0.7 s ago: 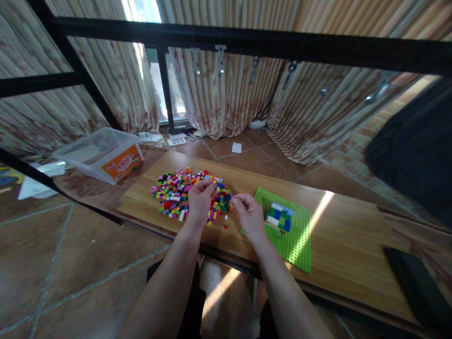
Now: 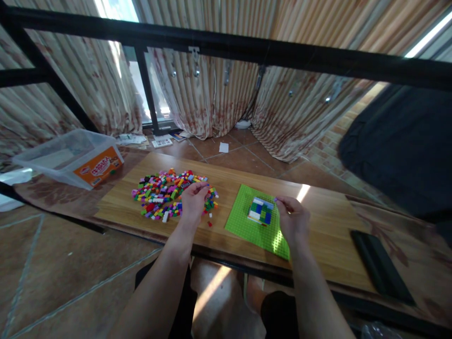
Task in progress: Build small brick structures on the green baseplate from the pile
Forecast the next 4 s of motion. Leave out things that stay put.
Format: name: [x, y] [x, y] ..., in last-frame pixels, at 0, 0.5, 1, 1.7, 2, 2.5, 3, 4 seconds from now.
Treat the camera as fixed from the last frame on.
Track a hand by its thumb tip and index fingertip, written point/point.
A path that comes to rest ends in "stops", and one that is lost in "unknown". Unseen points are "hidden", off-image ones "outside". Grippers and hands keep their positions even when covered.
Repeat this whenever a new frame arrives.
small white brick: [275, 200] [265, 202] [265, 203] [264, 203] [265, 202] [266, 203] [265, 203] [268, 206]
left hand: [212, 186]/[209, 185] [213, 186]/[211, 185] [213, 186]/[210, 185] [214, 186]/[211, 186] [214, 187]/[211, 185] [214, 187]/[212, 186] [215, 188]/[213, 187] [221, 193]/[220, 191]
right hand: [278, 200]/[275, 199] [269, 203]/[264, 203] [269, 203]/[265, 204] [268, 203]/[264, 204] [269, 202]/[266, 203] [270, 203]/[265, 205] [269, 204]/[263, 206] [281, 202]/[279, 197]

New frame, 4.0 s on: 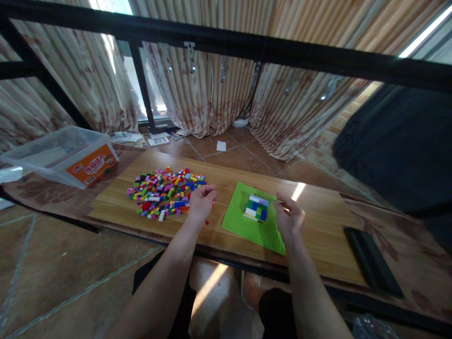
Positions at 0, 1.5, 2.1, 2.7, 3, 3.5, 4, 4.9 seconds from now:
lime green brick: hidden hidden hidden hidden hidden [211, 197] [211, 201] [212, 207]
left hand: [218, 192]/[217, 189] [182, 184]/[183, 181] [172, 191]/[172, 185] [175, 190]/[176, 183] [186, 189]/[188, 184] [216, 199]/[222, 189] [222, 190]/[221, 200] [222, 192]/[218, 200]
right hand: [277, 200]/[275, 195] [245, 204]/[248, 196] [230, 204]/[228, 204] [228, 203]/[224, 204] [223, 203]/[219, 205] [219, 196]/[217, 194] [221, 201]/[217, 195] [218, 201]/[216, 198]

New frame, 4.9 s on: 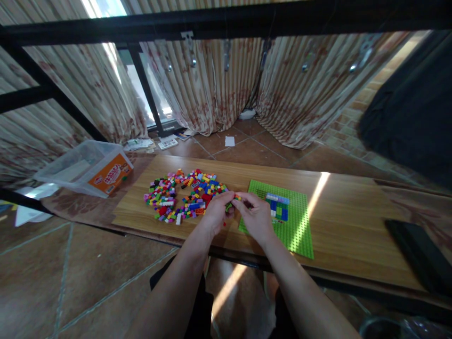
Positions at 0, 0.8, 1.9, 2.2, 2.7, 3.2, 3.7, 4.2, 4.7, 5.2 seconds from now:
magenta brick: hidden [241, 193] [241, 199] [242, 198] [230, 190] [230, 194] [240, 199] [286, 194] [275, 201] [273, 201]
magenta brick: hidden hidden hidden hidden [229, 194] [227, 199] [237, 205] [239, 205] [241, 207] [242, 208]
left hand: [237, 191]/[233, 200] [241, 196]/[238, 204] [241, 197]/[241, 204] [242, 196]/[244, 204] [230, 189]/[232, 194] [228, 188]/[231, 197] [240, 197]/[239, 205] [239, 199]/[242, 206] stops
right hand: [234, 201]/[232, 197] [244, 193]/[243, 197] [242, 195]/[240, 198] [248, 193]/[246, 193] [234, 209]/[227, 207] [237, 204]/[229, 198] [241, 200]/[238, 197] [287, 196]/[287, 192] [276, 204]/[275, 204] [274, 203]/[273, 205]

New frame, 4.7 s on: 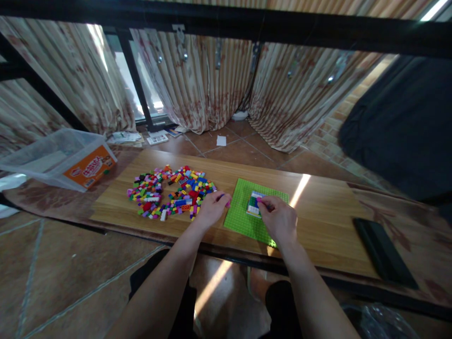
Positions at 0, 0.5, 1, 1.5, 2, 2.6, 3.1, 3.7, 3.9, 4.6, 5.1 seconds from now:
right hand: [261, 202]/[259, 202] [259, 201]/[258, 203] [257, 199]/[256, 200] [254, 199]/[254, 199] [257, 200]/[254, 199] [256, 199]/[254, 198] [255, 199]/[252, 198] [254, 199]/[252, 197] [254, 199]/[252, 197] [254, 199]/[252, 199] [263, 196]/[258, 193]

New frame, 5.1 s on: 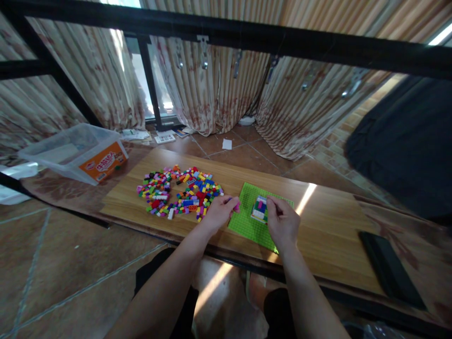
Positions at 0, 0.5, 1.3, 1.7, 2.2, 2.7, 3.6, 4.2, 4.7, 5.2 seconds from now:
magenta brick: [236, 207] [243, 206] [270, 202] [266, 204] [263, 204] stops
left hand: [239, 198]/[238, 210] [246, 204]/[243, 211] [233, 194]/[240, 194] [233, 203]/[237, 196] stops
right hand: [270, 201]/[265, 199] [240, 212]/[240, 203] [267, 205]/[269, 201] [264, 207]/[264, 203] [262, 207]/[262, 202] [262, 208]/[262, 204] [268, 205]/[267, 202] [265, 202]/[270, 195] unknown

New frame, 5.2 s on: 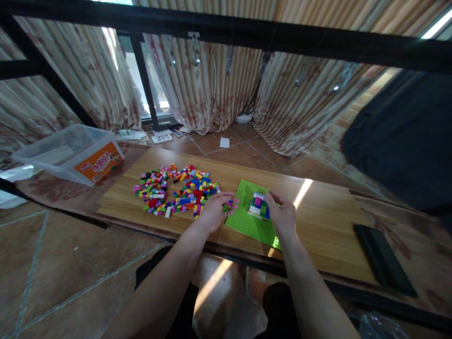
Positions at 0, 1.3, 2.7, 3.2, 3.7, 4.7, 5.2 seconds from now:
lime green brick: [226, 209] [268, 199] hidden hidden hidden hidden hidden
small dark blue brick: [230, 202] [235, 201] [252, 198] [255, 197] [253, 198] hidden hidden
left hand: [232, 198]/[235, 196] [236, 200]/[240, 196] [253, 201]/[252, 197] [257, 200]/[255, 198] [253, 197]/[256, 198] [258, 200]/[256, 199] [261, 200]/[259, 198]

